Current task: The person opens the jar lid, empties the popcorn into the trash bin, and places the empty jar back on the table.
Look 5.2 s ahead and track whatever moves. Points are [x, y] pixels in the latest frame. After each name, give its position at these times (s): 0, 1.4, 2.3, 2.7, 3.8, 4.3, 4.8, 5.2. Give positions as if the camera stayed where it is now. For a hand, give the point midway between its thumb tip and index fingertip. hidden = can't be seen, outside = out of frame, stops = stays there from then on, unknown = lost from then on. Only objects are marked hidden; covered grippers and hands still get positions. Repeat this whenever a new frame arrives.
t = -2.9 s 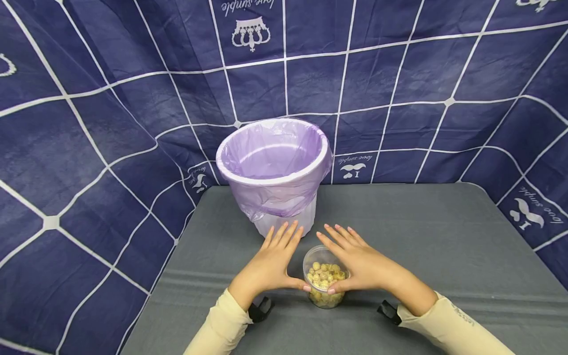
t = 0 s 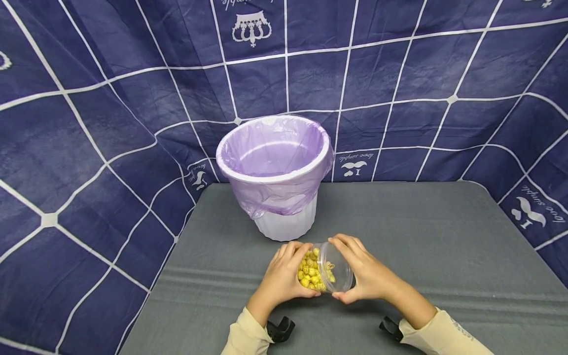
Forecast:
right hand: [329, 271] [326, 265] [328, 260] [325, 261] [327, 257] [325, 272] [329, 256] [325, 270]

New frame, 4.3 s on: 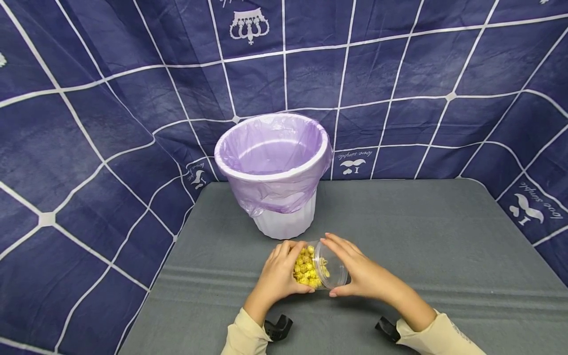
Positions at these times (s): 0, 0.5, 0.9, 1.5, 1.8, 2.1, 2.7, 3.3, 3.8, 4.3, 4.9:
clear round jar lid: [332, 264] [333, 266] [333, 266] [336, 270] [348, 265] [369, 248] [396, 245] stops
right hand: [323, 270] [328, 254] [323, 268] [328, 281] [340, 271] [361, 254] [389, 245] [393, 242] [386, 209] [369, 177] [351, 149]

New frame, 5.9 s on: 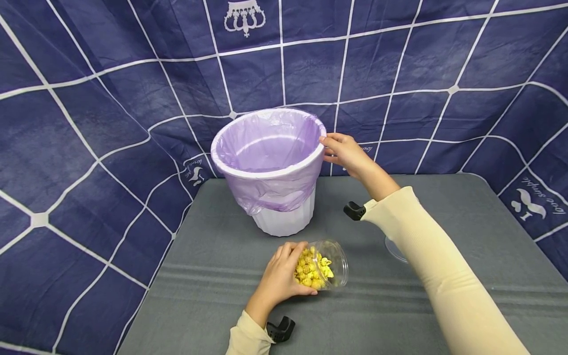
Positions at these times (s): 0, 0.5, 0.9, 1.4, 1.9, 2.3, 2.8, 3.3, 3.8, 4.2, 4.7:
clear plastic jar: [319, 266] [315, 258] [303, 246] [284, 220] [254, 184] [240, 157] [238, 122] [242, 111] [245, 104] [243, 101] [241, 105]
yellow popcorn: [312, 268] [308, 262] [301, 251] [286, 228] [260, 197] [247, 174] [242, 141] [241, 129] [240, 120] [237, 115] [244, 117]
left hand: [310, 272] [303, 266] [292, 254] [272, 227] [244, 191] [231, 163] [229, 125] [229, 119] [232, 103] [232, 101] [234, 106]

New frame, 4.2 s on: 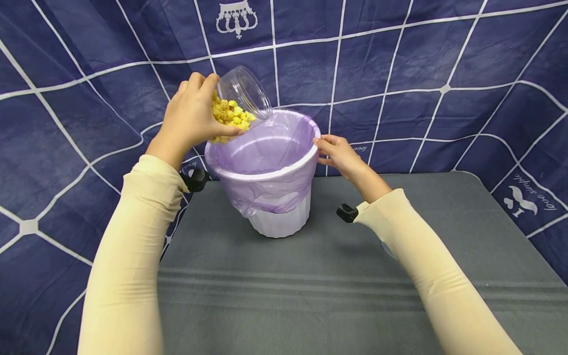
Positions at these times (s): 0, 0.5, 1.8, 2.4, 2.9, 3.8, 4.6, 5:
clear plastic jar: [235, 103] [234, 107] [230, 103] [232, 99] [231, 103] [236, 101] [237, 102] [243, 111]
yellow popcorn: [230, 116] [237, 119] [249, 135] hidden hidden hidden hidden hidden
left hand: [225, 103] [227, 107] [227, 95] [240, 96] [227, 105] [223, 105] [225, 106] [234, 114]

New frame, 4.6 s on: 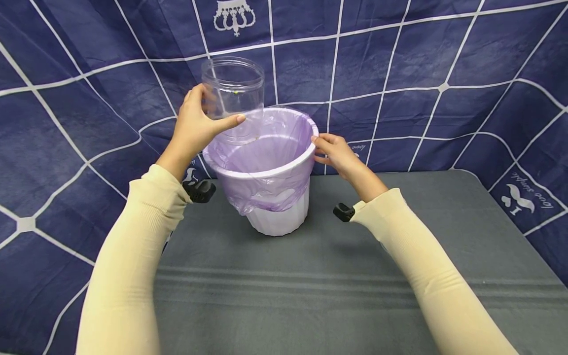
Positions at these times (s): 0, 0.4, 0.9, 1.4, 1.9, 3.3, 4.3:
clear plastic jar: [234, 100] [241, 109] [266, 135] [284, 169] [301, 207] [308, 245] [309, 251]
left hand: [223, 104] [232, 112] [254, 138] [271, 174] [288, 211] [299, 250] [300, 256]

